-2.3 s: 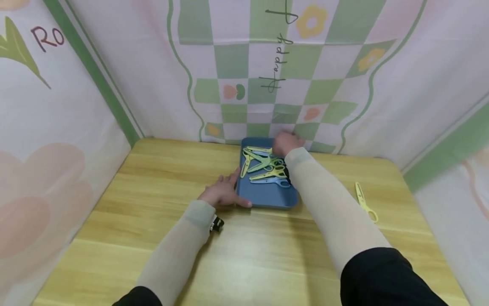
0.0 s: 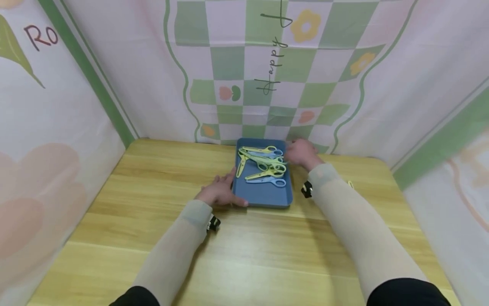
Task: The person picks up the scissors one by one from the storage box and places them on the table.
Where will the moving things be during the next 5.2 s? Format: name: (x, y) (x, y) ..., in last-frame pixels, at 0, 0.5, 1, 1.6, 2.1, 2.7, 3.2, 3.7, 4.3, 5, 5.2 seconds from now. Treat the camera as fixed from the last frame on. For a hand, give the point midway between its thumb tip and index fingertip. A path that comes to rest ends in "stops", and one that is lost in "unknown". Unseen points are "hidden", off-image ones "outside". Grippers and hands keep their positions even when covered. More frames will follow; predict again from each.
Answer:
green scissors: (271, 161) (285, 160) (305, 166) (308, 176) (306, 187) (305, 193) (303, 192) (303, 193) (309, 197) stops
right hand: (298, 158) (312, 159) (332, 166) (338, 177) (337, 189) (334, 196) (314, 187) (312, 191) (321, 195) (329, 198) (329, 198)

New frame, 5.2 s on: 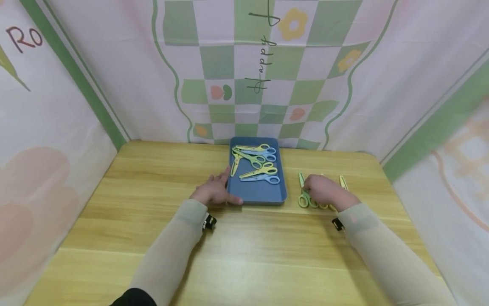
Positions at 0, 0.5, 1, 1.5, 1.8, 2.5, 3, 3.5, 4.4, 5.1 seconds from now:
right hand: (321, 193) (316, 190) (314, 181) (305, 164) (297, 155) (281, 149) (280, 148) (278, 147) (283, 152) (284, 152)

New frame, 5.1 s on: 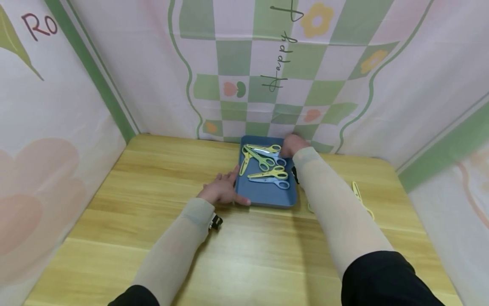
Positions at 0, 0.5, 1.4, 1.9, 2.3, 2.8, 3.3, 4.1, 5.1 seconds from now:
blue scissors: (271, 156) (273, 157) (272, 155) (274, 155) (283, 159) (297, 170) (308, 194) (302, 223) (301, 227)
right hand: (295, 154) (297, 153) (295, 154) (299, 156) (307, 164) (320, 176) (331, 203) (324, 233) (323, 238)

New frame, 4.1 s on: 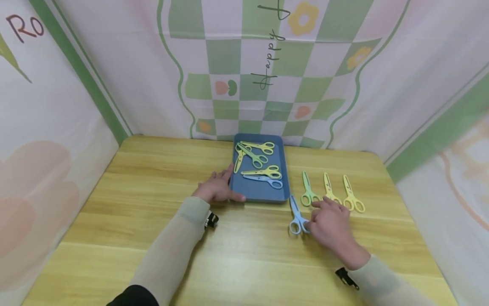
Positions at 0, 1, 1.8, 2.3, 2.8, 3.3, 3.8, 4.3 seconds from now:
right hand: (318, 225) (317, 230) (317, 226) (323, 194) (311, 168) (296, 155) (286, 153) (279, 157)

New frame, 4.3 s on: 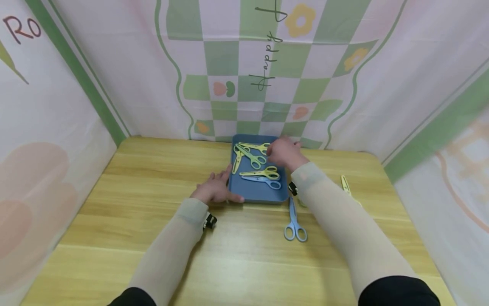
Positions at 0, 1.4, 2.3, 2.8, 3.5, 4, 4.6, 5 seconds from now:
yellow scissors: (262, 173) (262, 173) (261, 173) (262, 173) (269, 173) (275, 176) (282, 183) (286, 190)
right hand: (278, 157) (280, 162) (284, 164) (285, 166) (295, 165) (303, 177) (312, 186) (314, 193)

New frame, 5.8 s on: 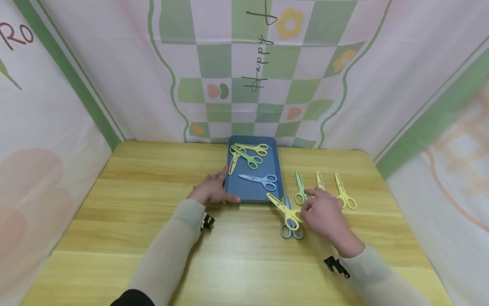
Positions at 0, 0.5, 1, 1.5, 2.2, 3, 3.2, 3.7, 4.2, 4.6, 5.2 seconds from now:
yellow scissors: (286, 212) (283, 219) (279, 231) (274, 234) (268, 231) stops
right hand: (313, 214) (310, 228) (306, 238) (300, 240) (292, 240) (297, 235) (298, 232) (302, 216) (304, 183) (299, 168) (281, 165)

